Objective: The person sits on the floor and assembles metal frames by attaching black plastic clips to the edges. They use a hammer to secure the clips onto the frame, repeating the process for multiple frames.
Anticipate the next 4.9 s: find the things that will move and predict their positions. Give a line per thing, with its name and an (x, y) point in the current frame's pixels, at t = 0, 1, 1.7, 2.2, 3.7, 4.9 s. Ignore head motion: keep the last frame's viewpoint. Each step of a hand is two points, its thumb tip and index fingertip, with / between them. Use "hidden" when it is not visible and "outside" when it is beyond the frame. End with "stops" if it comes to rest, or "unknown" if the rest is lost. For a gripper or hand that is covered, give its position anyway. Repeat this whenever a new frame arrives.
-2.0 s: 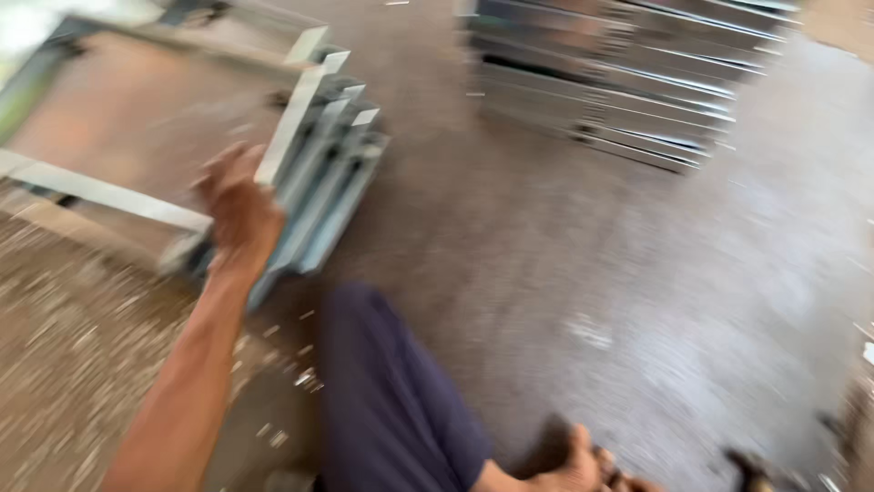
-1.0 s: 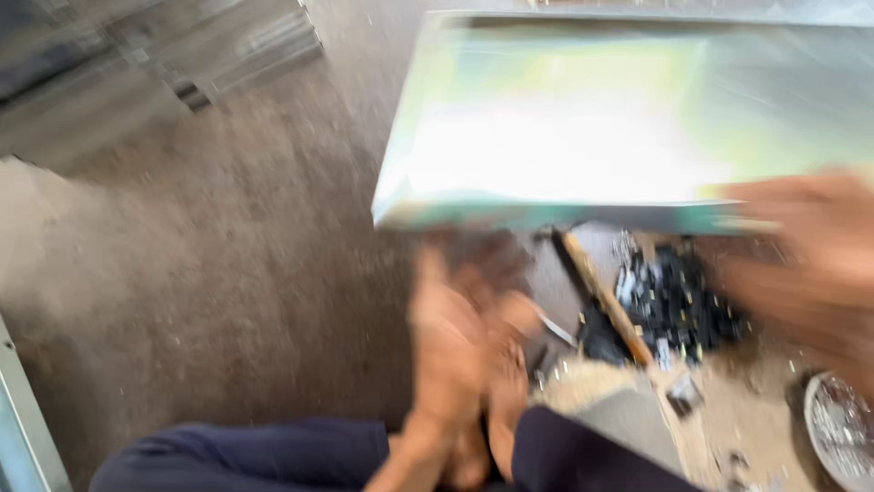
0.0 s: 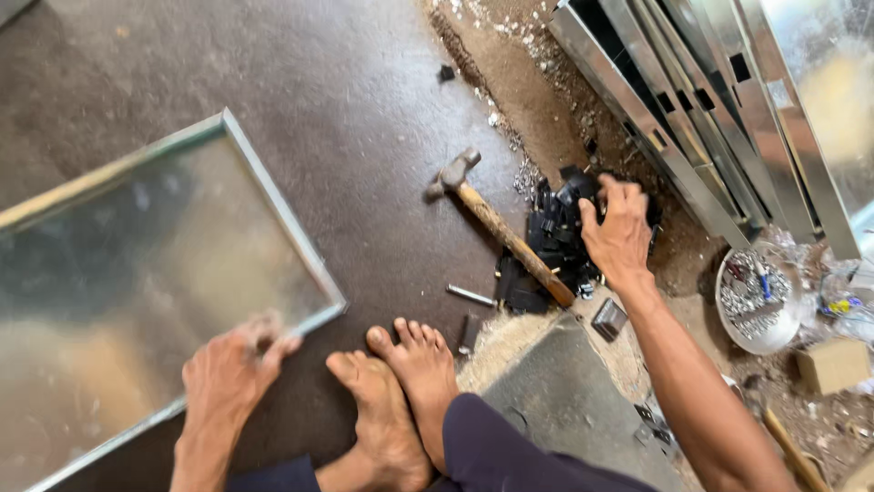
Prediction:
black latch with brass pin: hidden (259, 204) (245, 213) (182, 324) (243, 264) (255, 260)
left hand: (296, 343)/(281, 335) (233, 270)/(223, 246) (295, 235)/(269, 215) (199, 350)/(182, 327) (255, 281)/(244, 266) (274, 265)/(260, 261)
right hand: (585, 208)/(598, 189) (495, 201)/(499, 188) (422, 253)/(421, 246) (343, 345)/(340, 333) (284, 239)/(274, 219) (492, 274)/(502, 270)

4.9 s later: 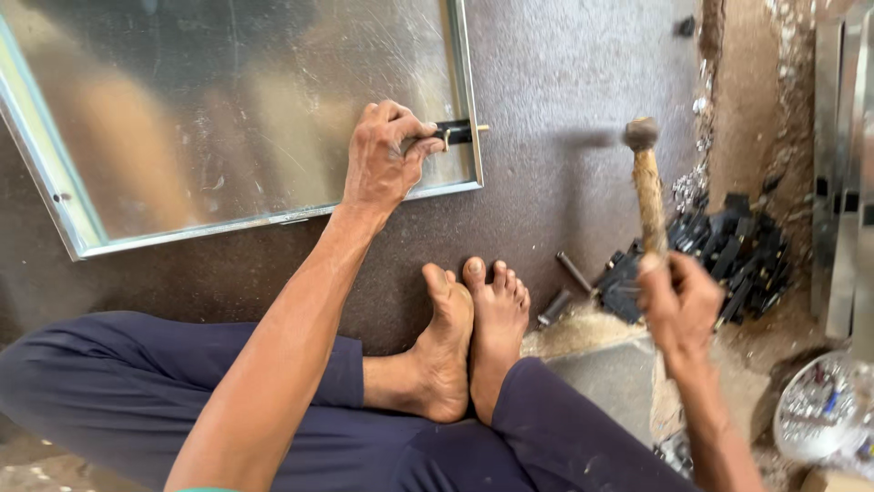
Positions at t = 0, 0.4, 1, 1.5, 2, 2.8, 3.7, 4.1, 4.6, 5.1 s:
wooden-handled hammer: (651, 212) (531, 189) (646, 196) (650, 261) (815, 257) (638, 248) (845, 286) (821, 231) (607, 282) (610, 288)
thin steel punch: (575, 273) (575, 273) (575, 273) (472, 100) (471, 123) (573, 289) (675, 199) (675, 199) (675, 199) (682, 170)
thick dark steel punch: (553, 307) (553, 307) (553, 307) (553, 307) (553, 307) hidden (470, 134) (473, 122) (474, 177) (541, 257)
left hand: (442, 143)/(431, 130) (435, 138)/(430, 133) (471, 184)/(485, 168) (490, 132)/(501, 118) (462, 131)/(469, 114) (568, 295)/(569, 260) (448, 130)/(467, 114) (450, 124)/(466, 102) (452, 168)/(462, 143) (462, 211)/(439, 125)
right hand: (643, 262)/(649, 261) (529, 234)/(534, 253) (625, 251)/(612, 272) (636, 324)/(624, 346) (638, 266)/(619, 292) (634, 305)/(621, 330) (717, 300)/(661, 297) (691, 299)/(650, 286) (611, 323)/(622, 335) (696, 166)/(704, 162)

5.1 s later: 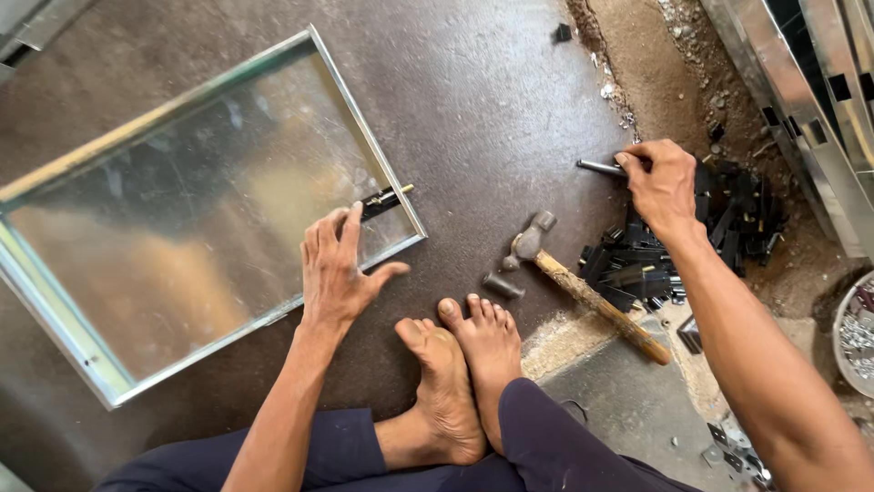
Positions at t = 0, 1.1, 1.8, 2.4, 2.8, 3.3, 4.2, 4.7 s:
shiny rectangular metal tray: (205, 219) (183, 226) (206, 221) (202, 223) (201, 216) (189, 222) stops
wooden-handled hammer: (584, 290) (584, 290) (474, 244) (468, 229) (475, 237) (568, 231) (534, 232) (465, 218)
black latch with brass pin: (380, 204) (352, 176) (380, 180) (377, 172) (391, 170) stops
thin steel punch: (601, 168) (559, 189) (559, 189) (559, 189) (559, 189) (468, 184) (354, 177) hidden
left hand: (408, 264)/(360, 200) (342, 249)/(327, 244) (357, 258)/(349, 247) (366, 249)/(355, 243) (364, 252)/(355, 243) (414, 252)/(417, 221) (350, 190)/(353, 180) (348, 188)/(356, 174)
right hand: (623, 157)/(631, 150) (456, 250)/(459, 211) (496, 295)/(497, 294) (473, 293)/(489, 302) (478, 289)/(487, 293) (559, 299)/(555, 317) (538, 298)/(536, 324) (499, 283)/(514, 305)

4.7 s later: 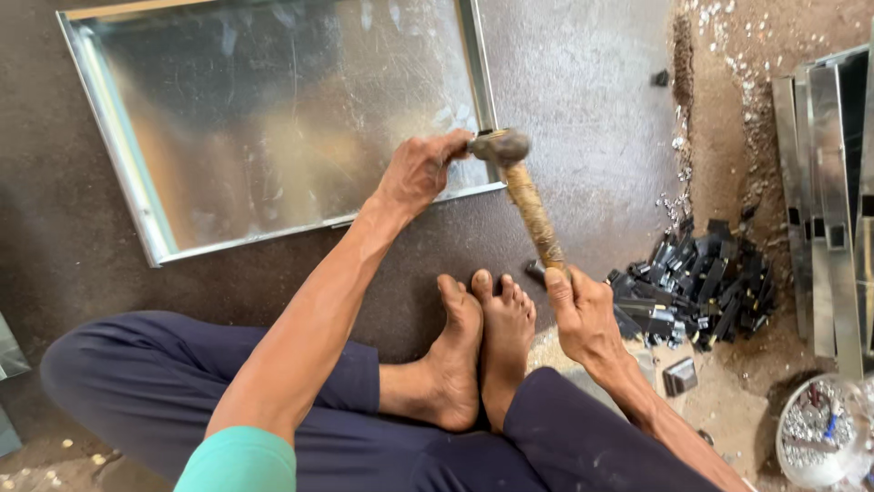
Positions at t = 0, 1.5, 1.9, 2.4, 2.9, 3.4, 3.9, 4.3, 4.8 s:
shiny rectangular metal tray: (287, 116) (287, 116) (287, 116) (287, 116) (415, 98) (301, 177) stops
wooden-handled hammer: (533, 216) (646, 256) (563, 264) (608, 304) stops
black latch with brass pin: hidden hidden hidden hidden hidden hidden hidden (670, 270) (404, 165)
thin steel punch: hidden (444, 82) (483, 174) (530, 287) stops
left hand: (450, 150)/(465, 140) (474, 148)/(441, 107) (481, 153)/(443, 134) (483, 155)/(458, 144) (497, 165)/(437, 134) (432, 327)/(412, 301) (404, 280)/(375, 279) (497, 268)/(494, 244) (402, 179)/(407, 148)
right hand: (565, 277)/(564, 303) (595, 280)/(574, 279) (580, 318)/(576, 307) (586, 306)/(594, 286) (497, 292)/(514, 254) (481, 301)/(475, 277) (649, 248)/(681, 242) (663, 276)/(669, 245) (657, 209)/(663, 207)

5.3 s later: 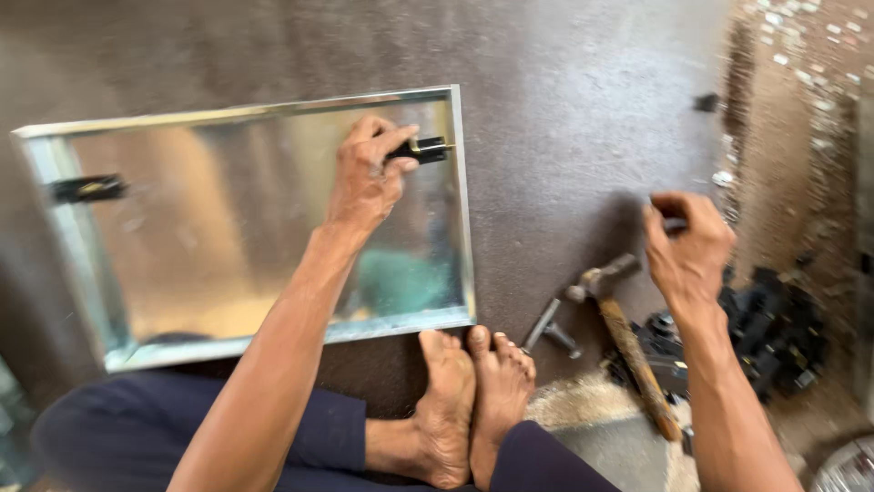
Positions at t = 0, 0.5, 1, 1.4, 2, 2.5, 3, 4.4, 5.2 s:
shiny rectangular metal tray: (259, 230) (275, 222) (276, 208) (268, 208) (275, 212) (273, 225) stops
wooden-handled hammer: (628, 348) (628, 348) (628, 348) (628, 348) (628, 348) (632, 347) (559, 203) (614, 297) (601, 290)
black latch with brass pin: (89, 189) (114, 199) (104, 187) (95, 181) (95, 195) (118, 185) (110, 183) (122, 179) (122, 179)
black latch with brass pin: (421, 150) (437, 155) (444, 150) (444, 151) (450, 145) (457, 149) (460, 148) (469, 141) (469, 141)
thin steel punch: (541, 325) (541, 325) (541, 325) (541, 325) (541, 325) (541, 325) (541, 325) (457, 103) (439, 130)
left hand: (406, 162)/(407, 127) (424, 156)/(431, 146) (436, 159)/(432, 144) (431, 160)/(429, 143) (435, 159)/(431, 139) (447, 158)/(445, 141) (445, 159)/(436, 153) (474, 147)/(480, 108) (449, 199)/(417, 176)
right hand: (649, 206)/(656, 200) (650, 149)/(661, 146) (547, 145)/(549, 135) (473, 152)/(484, 145) (459, 160)/(474, 156) (629, 365)/(660, 350) (557, 263)/(561, 277) (615, 361)/(611, 387) (602, 351)/(600, 379)

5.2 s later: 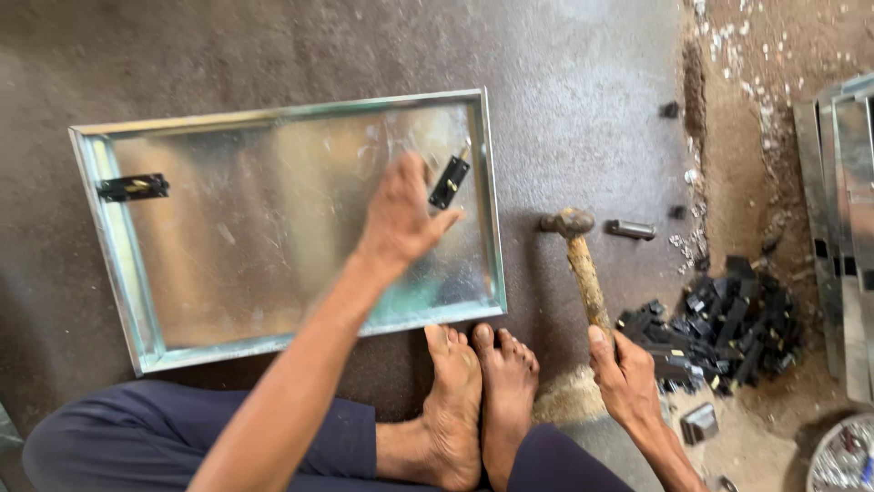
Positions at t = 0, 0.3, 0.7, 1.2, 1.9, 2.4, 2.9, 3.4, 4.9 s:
wooden-handled hammer: (587, 280) (586, 284) (588, 284) (589, 283) (587, 286) (839, 267) (557, 182) (608, 318) (827, 239)
black latch with brass pin: (449, 182) (458, 153) (450, 148) (468, 148) (474, 142) stops
thin steel punch: (441, 139) (433, 149) (428, 129) (448, 127) (465, 115) (481, 126) (534, 188) (582, 245) (582, 245)
thick dark steel punch: (631, 230) (631, 230) (631, 230) (631, 230) (631, 230) (631, 230) (631, 230) (651, 154) (474, 103)
left hand: (454, 197)/(425, 177) (433, 159)/(427, 159) (428, 143)/(424, 142) (447, 148)/(442, 145) (472, 124)/(477, 119) (475, 129)/(485, 123) (475, 117)/(479, 112) (637, 178)/(635, 163) (473, 119)/(487, 110)
right hand: (595, 332)/(595, 360) (593, 332)/(593, 362) (593, 333)/(595, 363) (593, 333)/(595, 362) (596, 338)/(596, 369) (781, 291)/(721, 299) (575, 238)/(581, 279) (613, 368)/(605, 387) (784, 225)/(718, 212)

